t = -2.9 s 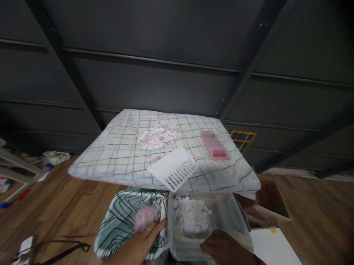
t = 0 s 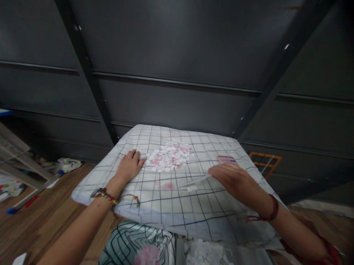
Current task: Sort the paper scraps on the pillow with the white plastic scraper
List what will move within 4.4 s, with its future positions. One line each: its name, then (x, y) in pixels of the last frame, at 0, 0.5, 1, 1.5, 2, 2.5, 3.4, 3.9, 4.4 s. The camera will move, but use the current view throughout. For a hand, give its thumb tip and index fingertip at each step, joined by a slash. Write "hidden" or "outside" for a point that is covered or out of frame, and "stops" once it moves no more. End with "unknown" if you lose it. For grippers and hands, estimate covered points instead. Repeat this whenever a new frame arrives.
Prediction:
white slotted plastic scraper: (198, 181) (203, 174) (195, 166) (197, 169) (198, 166) (197, 164) (196, 164) (194, 169) (193, 171)
right hand: (217, 175)/(209, 178) (224, 171)/(212, 172) (209, 166)/(205, 168) (214, 166)/(208, 171) (217, 167)/(209, 171) (217, 166)/(209, 170) (218, 167)/(209, 170) (215, 168)/(206, 173) (213, 170)/(205, 175)

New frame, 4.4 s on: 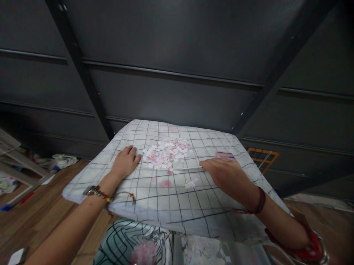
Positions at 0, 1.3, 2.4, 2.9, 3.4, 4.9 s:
white slotted plastic scraper: (191, 168) (192, 169) (195, 172) (196, 171) (195, 169) (203, 186)
basket lined with green grid cloth: (136, 245) (136, 245) (136, 245) (136, 245) (136, 245) outside
clear plastic bin of white scraps: (218, 250) (218, 250) (218, 250) (218, 250) (218, 250) outside
left hand: (139, 155)/(136, 149) (140, 155)/(136, 149) (140, 155)/(136, 149) (140, 155)/(136, 149) (140, 155)/(136, 149) outside
right hand: (212, 167)/(204, 172) (214, 166)/(206, 172) (217, 169)/(212, 176) (218, 168)/(211, 173) (216, 169)/(207, 171) outside

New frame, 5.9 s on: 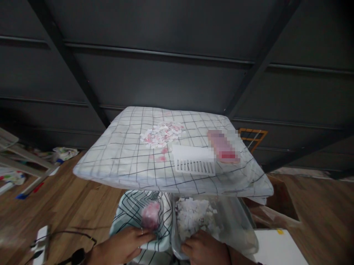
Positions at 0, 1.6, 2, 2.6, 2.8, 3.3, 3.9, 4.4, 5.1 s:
white slotted plastic scraper: (194, 160) (194, 160) (194, 160) (194, 160) (194, 160) (192, 159) (185, 148) (190, 141) (187, 140)
basket lined with green grid cloth: hidden (149, 218) (147, 218) (144, 220) (146, 217) (146, 207) stops
clear plastic bin of white scraps: (213, 225) (218, 224) (215, 226) (214, 225) (213, 222) (207, 205) stops
right hand: (187, 264)/(187, 256) (199, 247)/(200, 249) (202, 258)/(201, 257) outside/(190, 242) (196, 254)/(191, 233) (192, 172)/(189, 161) (202, 148)/(197, 152) (208, 137)/(201, 140) (203, 136)/(198, 140)

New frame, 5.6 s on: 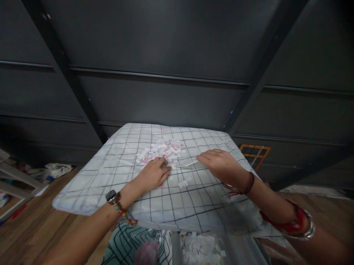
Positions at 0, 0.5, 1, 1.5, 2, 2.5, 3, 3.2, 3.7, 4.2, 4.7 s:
white slotted plastic scraper: (189, 163) (190, 163) (193, 164) (193, 166) (195, 170) (198, 170) (197, 173) (197, 181) (196, 170) (179, 163) (182, 163)
small clump of white paper scraps: (184, 183) (184, 183) (184, 183) (184, 183) (184, 183) (185, 184) (187, 188) (188, 189) (191, 195) stops
left hand: (169, 173)/(171, 171) (170, 174)/(171, 171) (170, 173)/(171, 173) (167, 174)/(167, 175) (144, 163)/(147, 161) (132, 167)/(131, 160) (133, 167)/(131, 162) stops
right hand: (205, 160)/(202, 166) (206, 160)/(202, 166) (212, 158)/(206, 166) (213, 161)/(207, 168) (213, 162)/(207, 169) (221, 163)/(210, 167) (219, 166)/(208, 170) (221, 170)/(208, 175) (221, 169)/(207, 170) (197, 159)/(190, 164) (201, 159)/(194, 166)

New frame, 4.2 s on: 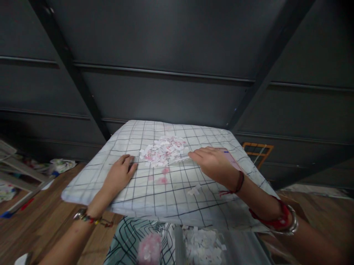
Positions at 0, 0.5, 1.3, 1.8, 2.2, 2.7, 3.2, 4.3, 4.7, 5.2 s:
white slotted plastic scraper: (181, 159) (183, 159) (189, 161) (185, 160) (185, 158) (190, 157) (196, 164) (191, 151) (191, 150) (196, 154)
left hand: (136, 163)/(134, 159) (136, 163)/(135, 159) (168, 171)/(170, 168) (168, 173)/(168, 168) (165, 171)/(165, 162) (140, 161)/(141, 154) (140, 161)/(139, 157) stops
right hand: (200, 156)/(193, 160) (204, 155)/(197, 162) (211, 158)/(202, 164) (205, 156)/(199, 162) (205, 155)/(198, 160) (213, 155)/(202, 159) (219, 160)/(207, 162) (206, 148)/(202, 152) (207, 147)/(202, 150) (216, 152)/(210, 154)

